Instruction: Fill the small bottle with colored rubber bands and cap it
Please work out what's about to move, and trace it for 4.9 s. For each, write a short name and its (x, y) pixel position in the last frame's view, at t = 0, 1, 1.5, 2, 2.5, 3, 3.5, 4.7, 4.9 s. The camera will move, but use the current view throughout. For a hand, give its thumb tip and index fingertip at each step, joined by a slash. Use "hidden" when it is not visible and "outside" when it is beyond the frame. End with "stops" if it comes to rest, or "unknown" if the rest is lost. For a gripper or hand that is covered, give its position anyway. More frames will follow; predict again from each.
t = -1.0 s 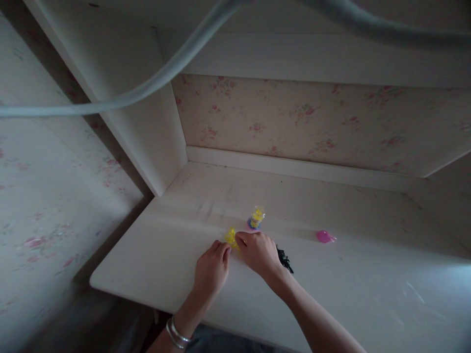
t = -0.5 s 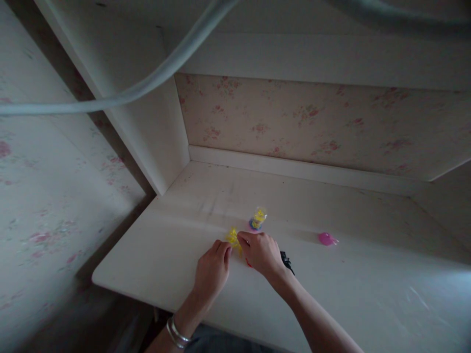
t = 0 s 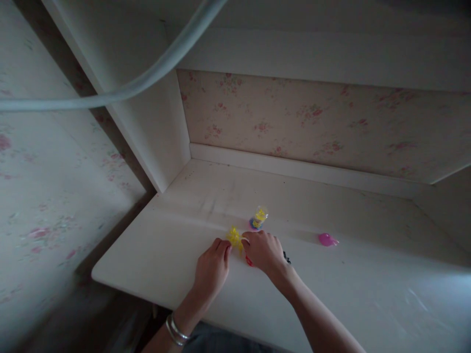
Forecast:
left hand: (228, 248)/(230, 249) (260, 207)/(260, 210) (245, 212)/(248, 214) (236, 253)/(241, 257) (239, 256)/(241, 256) (234, 252)/(238, 256) (256, 213)/(255, 215) (228, 241)/(231, 240) (225, 250)/(229, 248)
right hand: (246, 241)/(246, 244) (253, 239)/(250, 242) (274, 227)/(267, 227) (269, 203)/(265, 204) (275, 211)/(272, 211) (301, 257)/(295, 254) (301, 283)/(294, 278) (265, 257)/(261, 262) (251, 241)/(250, 245)

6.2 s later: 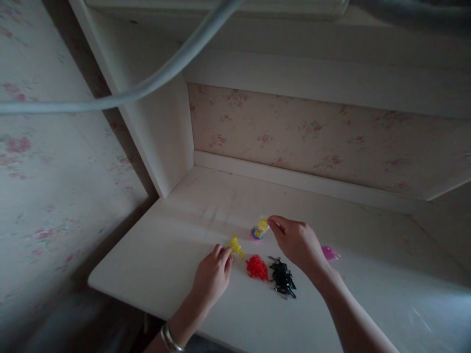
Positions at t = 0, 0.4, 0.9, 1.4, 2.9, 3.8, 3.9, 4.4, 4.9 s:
yellow rubber band: hidden hidden hidden hidden hidden (235, 241) (235, 240) (268, 216) (272, 220)
left hand: (229, 257)/(233, 253) (228, 256)/(231, 255) (228, 254)/(229, 257) (234, 251)/(233, 247) (222, 251)/(226, 251) (231, 246)/(235, 243) (233, 246)/(234, 239) (263, 217)/(267, 216) (267, 217)/(276, 213)
right hand: (272, 222)/(267, 222) (273, 219)/(267, 219) (284, 248)/(279, 245) (268, 294)/(259, 293) (284, 227)/(278, 227) (281, 268)/(271, 267) (279, 277)/(269, 276) (277, 293)/(265, 292) (277, 295)/(266, 289)

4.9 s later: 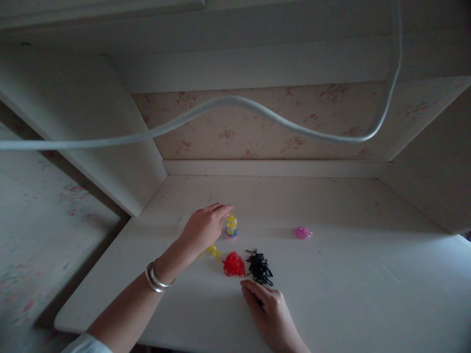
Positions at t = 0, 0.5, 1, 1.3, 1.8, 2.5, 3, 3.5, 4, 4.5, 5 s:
left hand: (226, 215)/(235, 209) (205, 226)/(209, 223) (181, 255)/(184, 252) (183, 257)/(187, 255) (183, 260)/(189, 258) (184, 260)/(190, 258) (185, 260)/(191, 259) (194, 261)/(198, 256) (200, 251)/(204, 253) (203, 250)/(206, 253) (202, 243)/(203, 241)
right hand: (246, 290)/(238, 286) (242, 290)/(234, 289) (202, 263)/(198, 261) (198, 260)/(196, 261) (227, 219)/(227, 219) (236, 226)/(228, 220) (239, 226)/(231, 219) (239, 248)/(234, 247) (229, 298)/(221, 299) (229, 302)/(218, 304) (229, 302)/(219, 303)

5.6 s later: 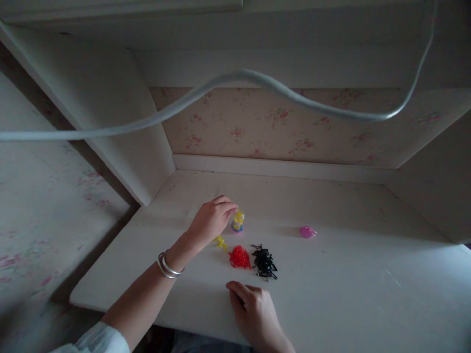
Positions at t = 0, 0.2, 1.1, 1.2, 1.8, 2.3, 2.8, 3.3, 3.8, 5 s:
left hand: (235, 210)/(240, 210) (239, 210)/(244, 208) (203, 243)/(206, 242) (202, 247)/(206, 245) (203, 253)/(208, 254) (213, 260)/(216, 260) (212, 259)/(214, 261) (223, 225)/(227, 226) (240, 209)/(242, 212) (205, 249)/(209, 242)
right hand: (236, 290)/(225, 291) (236, 290)/(226, 292) (228, 252)/(228, 254) (226, 250)/(227, 252) (224, 246)/(225, 254) (239, 227)/(235, 231) (240, 213)/(237, 212) (227, 266)/(225, 270) (214, 260)/(214, 262) (235, 230)/(231, 229)

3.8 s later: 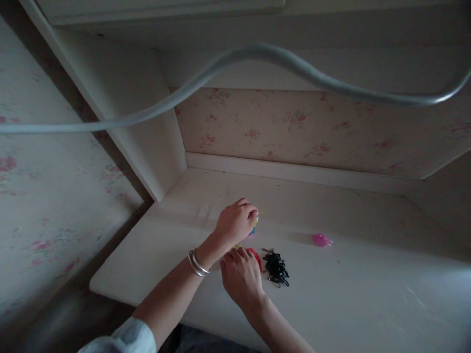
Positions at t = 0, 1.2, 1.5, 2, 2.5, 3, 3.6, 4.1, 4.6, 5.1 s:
yellow rubber band: hidden (249, 229) (259, 233) (259, 233) (262, 232) (266, 217) (253, 212) hidden hidden hidden
left hand: (256, 212)/(257, 215) (218, 248)/(221, 242) (220, 249)/(225, 242) (219, 248)/(221, 247) (216, 248)/(218, 248) (217, 248)/(218, 248) (217, 248)/(218, 248) (217, 248)/(218, 248) (232, 236)/(233, 236) (251, 212)/(251, 210)
right hand: (226, 261)/(226, 263) (252, 233)/(247, 232) (260, 214)/(256, 213) (270, 214)/(267, 213) (266, 232)/(261, 234) (269, 217)/(266, 220) (255, 212)/(253, 214) (260, 212)/(257, 212) (295, 239)/(293, 237) (291, 241)/(289, 238)

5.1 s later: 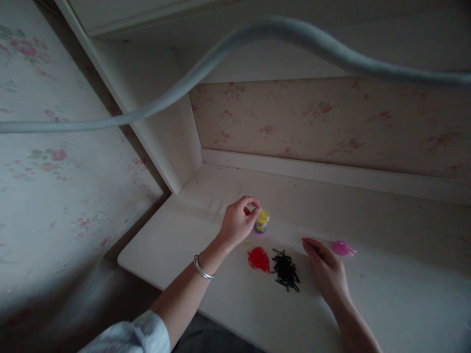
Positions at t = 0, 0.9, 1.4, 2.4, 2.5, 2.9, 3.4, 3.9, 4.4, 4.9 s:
bunch of yellow rubber bands: (239, 234) (239, 234) (239, 234) (239, 234) (239, 234) (239, 234) (239, 234) (240, 234) (241, 236) (264, 215)
yellow rubber band: (248, 243) (248, 243) (244, 243) (271, 207) (267, 208) (263, 213) hidden hidden hidden hidden
left hand: (260, 209)/(260, 207) (230, 237)/(231, 236) (227, 249)/(229, 250) (228, 251)/(230, 252) (228, 252)/(230, 252) (228, 252)/(231, 252) (237, 247)/(236, 246) (237, 240)/(238, 242) (236, 234)/(238, 234) (262, 213)/(263, 215)
right hand: (305, 244)/(303, 241) (307, 248)/(305, 245) (249, 245)/(250, 251) (271, 209)/(271, 209) (267, 209)/(268, 209) (263, 212)/(265, 212) (297, 242)/(297, 239) (318, 288)/(318, 282) (312, 287)/(310, 281) (312, 286)/(309, 282)

